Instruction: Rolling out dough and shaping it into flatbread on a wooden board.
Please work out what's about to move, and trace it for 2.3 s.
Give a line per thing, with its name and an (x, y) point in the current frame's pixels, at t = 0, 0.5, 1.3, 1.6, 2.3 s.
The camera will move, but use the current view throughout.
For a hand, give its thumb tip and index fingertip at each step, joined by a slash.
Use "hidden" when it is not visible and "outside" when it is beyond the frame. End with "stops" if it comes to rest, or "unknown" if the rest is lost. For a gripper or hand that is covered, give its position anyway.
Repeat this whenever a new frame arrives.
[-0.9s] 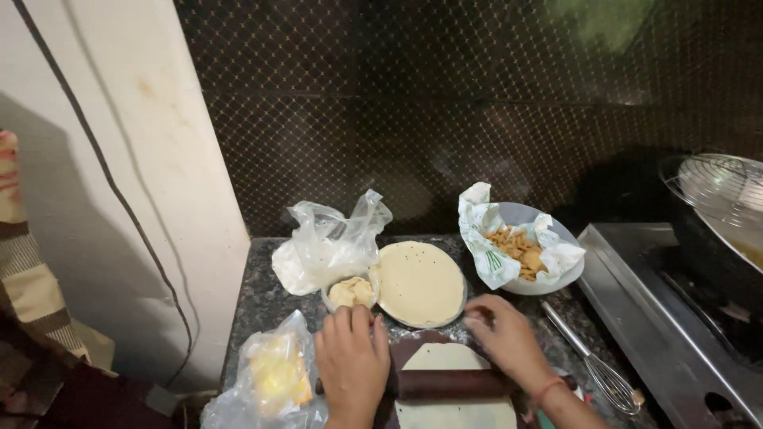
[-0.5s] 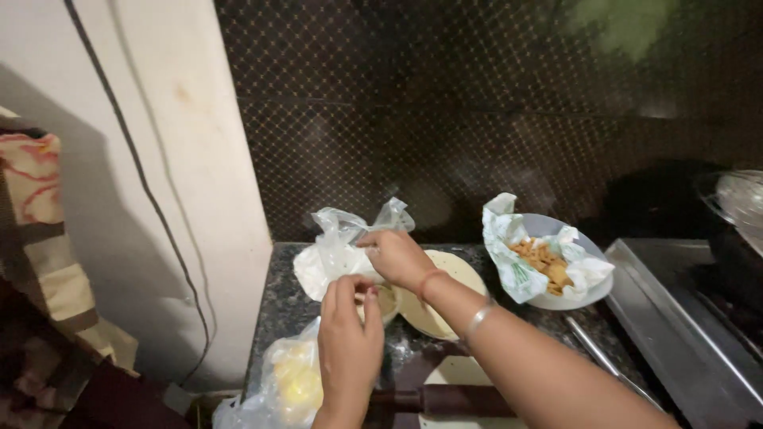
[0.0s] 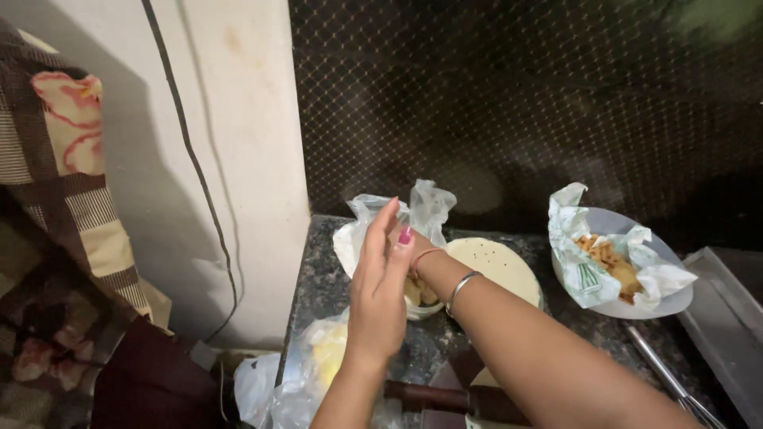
dark wooden rolling pin: (498, 405) (498, 405) (462, 326) (449, 306) (456, 316)
left hand: (401, 237)/(392, 204) (413, 288)/(409, 275) (402, 388)/(401, 427) (420, 396)/outside (434, 403)/outside
right hand: (371, 232)/(365, 245) (411, 234)/(408, 231) (562, 415)/(550, 392) outside outside

